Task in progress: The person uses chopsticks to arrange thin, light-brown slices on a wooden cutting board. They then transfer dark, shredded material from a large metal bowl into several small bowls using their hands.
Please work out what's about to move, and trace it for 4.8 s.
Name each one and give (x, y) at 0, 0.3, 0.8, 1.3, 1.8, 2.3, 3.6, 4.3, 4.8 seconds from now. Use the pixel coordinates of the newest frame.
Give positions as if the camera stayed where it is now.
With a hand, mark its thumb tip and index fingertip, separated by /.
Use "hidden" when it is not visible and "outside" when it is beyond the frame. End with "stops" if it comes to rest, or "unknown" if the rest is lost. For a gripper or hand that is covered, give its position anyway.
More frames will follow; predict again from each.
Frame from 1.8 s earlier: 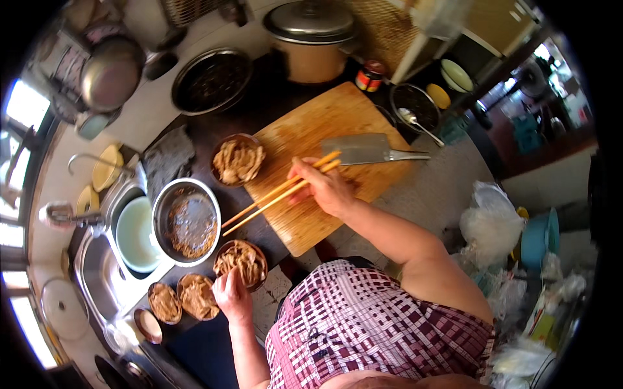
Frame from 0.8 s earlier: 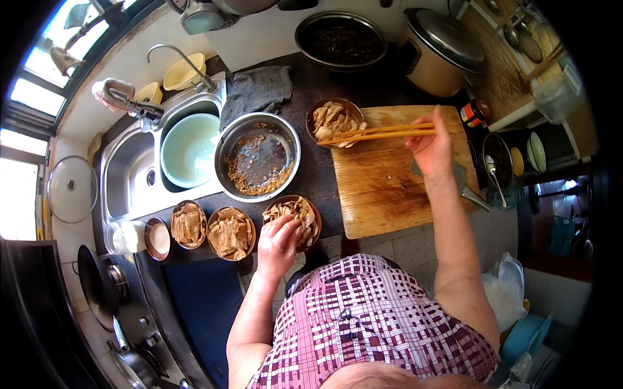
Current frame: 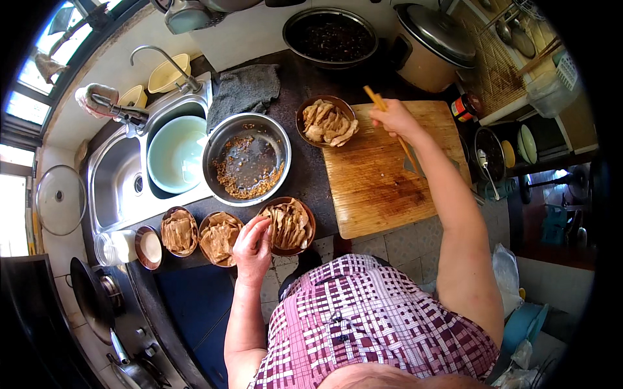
pair of wooden chopsticks: (393, 129) (393, 135) (398, 119) (394, 119) (390, 115) (387, 116) (393, 123) (379, 120) (383, 118)
bunch of light-brown meat slices: (327, 123) (327, 123) (327, 123) (327, 123) (327, 114) (327, 114) (325, 114) stops
left hand: (268, 229)/(268, 222) (266, 233)/(264, 226) (280, 222)/(279, 213) (320, 150)/(325, 143) (330, 131)/(331, 130) (330, 132)/(329, 127) (335, 139)/(339, 134) (332, 136)/(326, 120) (326, 126)/(319, 112)
right hand: (368, 108)/(374, 115) (370, 108)/(373, 118) (402, 105)/(397, 112) (390, 109)/(393, 120) (384, 106)/(385, 116) (382, 107)/(384, 115) (393, 116)/(391, 119) (383, 119)/(381, 116) (388, 119)/(385, 114)

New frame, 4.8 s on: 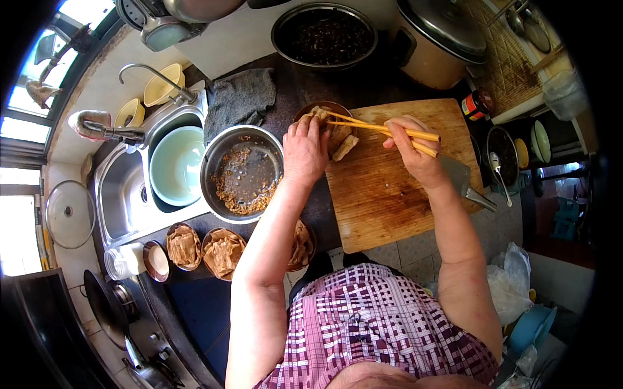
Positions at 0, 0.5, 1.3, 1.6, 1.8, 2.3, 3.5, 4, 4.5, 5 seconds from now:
pair of wooden chopsticks: (384, 128) (373, 119) (373, 118) (376, 119) (373, 115) (371, 106) (360, 98) (366, 95) (363, 95) (389, 92)
bunch of light-brown meat slices: (319, 119) (324, 125) (321, 125) (320, 125) (320, 125) (322, 124) (326, 126) (326, 125) (326, 124) (330, 128)
left hand: (325, 134)/(317, 119) (313, 125)/(309, 119) (311, 125)/(305, 117) (308, 123)/(304, 116) (307, 124)/(305, 118) (308, 124)/(308, 117) (312, 127)/(310, 118) (317, 127)/(317, 115) stops
right hand: (390, 130)/(386, 124) (379, 117)/(374, 114) (378, 109)/(371, 111) (379, 112)/(375, 117) (374, 106)/(371, 110) (367, 97)/(364, 101) (350, 88)/(352, 98) (358, 83)/(359, 94) (354, 85)/(354, 93) (404, 67)/(392, 84)

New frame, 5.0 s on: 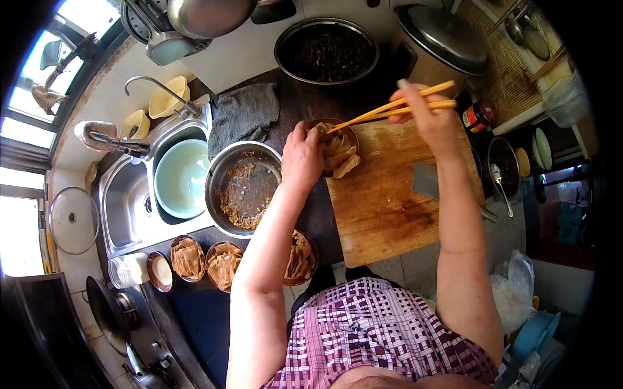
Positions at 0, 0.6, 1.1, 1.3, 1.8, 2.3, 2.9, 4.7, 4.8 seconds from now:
pair of wooden chopsticks: (391, 110) (381, 114) (371, 102) (387, 107) (398, 168) (381, 205) (378, 223) (211, 221) (190, 241)
large metal bowl of dark shredded vegetables: (326, 52) (329, 51) (329, 49) (342, 51) (310, 118) (287, 184) (290, 190) (175, 249) (171, 246)
bunch of light-brown meat slices: (334, 144) (349, 101) stops
left hand: (321, 144)/(319, 131) (284, 177)/(279, 165) (229, 228)/(223, 219) (233, 228)/(228, 219) (269, 225)/(273, 211) (247, 279)/(266, 262) (208, 279)/(235, 262) (197, 293)/(205, 289) (189, 288)/(197, 284)
right hand: (405, 84)/(394, 101) (366, 63)/(367, 68) (359, 66)/(360, 65) (374, 69)/(374, 69) (376, 138)/(383, 132) (356, 191)/(355, 184) (353, 205)/(350, 198) (221, 214)/(210, 212) (202, 248)/(189, 244)

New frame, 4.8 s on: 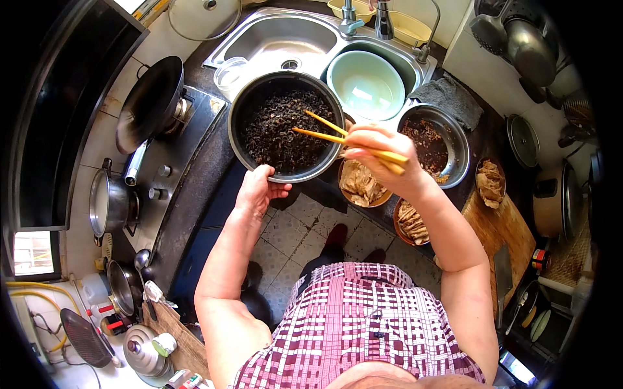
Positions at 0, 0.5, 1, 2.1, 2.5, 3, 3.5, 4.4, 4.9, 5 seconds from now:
pair of wooden chopsticks: (350, 140) (354, 117) (350, 106) (374, 120) (380, 130) (381, 126) (366, 99) (390, 99) (467, 124) (483, 146)
large metal bowl of dark shredded vegetables: (286, 127) (282, 111) (279, 102) (281, 100) (274, 100) (271, 104) (278, 101) (283, 102) (276, 100) (275, 99)
left hand: (270, 166)/(279, 170) (266, 147)/(276, 151) (265, 141)/(277, 141) (266, 137)/(277, 140) (261, 139)/(272, 139) (258, 145)/(269, 144) (264, 140)/(274, 143) (263, 138)/(273, 141) (256, 138)/(265, 142) (255, 137)/(264, 142)
right hand: (351, 153)/(350, 141) (357, 123)/(356, 118) (356, 115)/(354, 111) (376, 129)/(375, 124) (379, 140)/(380, 134) (381, 136)/(385, 131) (372, 110)/(371, 104) (425, 96)/(414, 99) (490, 138)/(481, 130) (494, 159)/(487, 152)

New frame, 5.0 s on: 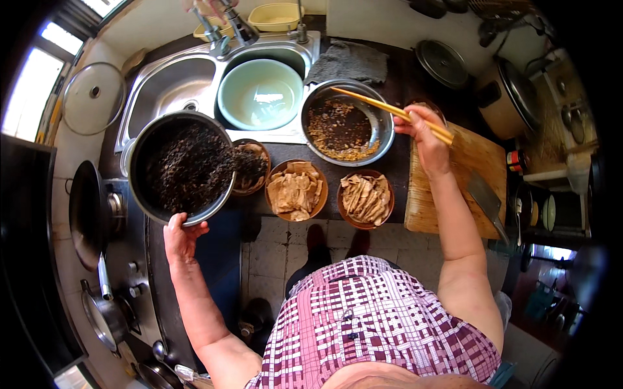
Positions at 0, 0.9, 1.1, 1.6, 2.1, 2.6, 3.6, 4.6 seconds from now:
pair of wooden chopsticks: (392, 111) (462, 152) (445, 156) (437, 188) hidden hidden hidden hidden
large metal bowl of dark shredded vegetables: (181, 168) (182, 165) (183, 170) (198, 157) (209, 145) (222, 129) (255, 104) (269, 101)
left hand: (182, 213)/(192, 213) (183, 210)/(187, 209) (184, 213)/(192, 215) (187, 201)/(195, 198) (184, 180)/(192, 177) (182, 148)/(187, 155) (261, 139)/(235, 118) (246, 172)/(239, 163)
right hand: (414, 114)/(404, 110) (453, 163)/(456, 155) (442, 170)/(439, 160) (374, 128)/(372, 119) (211, 96)/(219, 81) (220, 90)/(233, 80) (280, 66)/(289, 67) (301, 70)/(309, 72)

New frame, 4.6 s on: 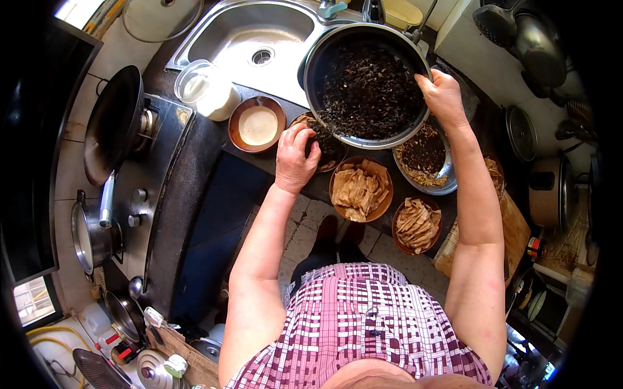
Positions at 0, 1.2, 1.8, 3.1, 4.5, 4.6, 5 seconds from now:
large metal bowl of dark shredded vegetables: (368, 86) (380, 86) (379, 87) (361, 97) (386, 93) (388, 94) (391, 97)
left hand: (313, 143)/(312, 131) (332, 142)/(330, 128) (326, 150)/(326, 132) (360, 111)/(364, 90) (323, 143)/(323, 121) (323, 146)/(324, 123) (327, 156)/(328, 145)
right hand: (415, 75)/(417, 80) (430, 78)/(426, 82) (428, 80)/(425, 85) (409, 88)/(411, 92) (435, 86)/(432, 88) (438, 90)/(435, 92) (442, 93)/(437, 94)

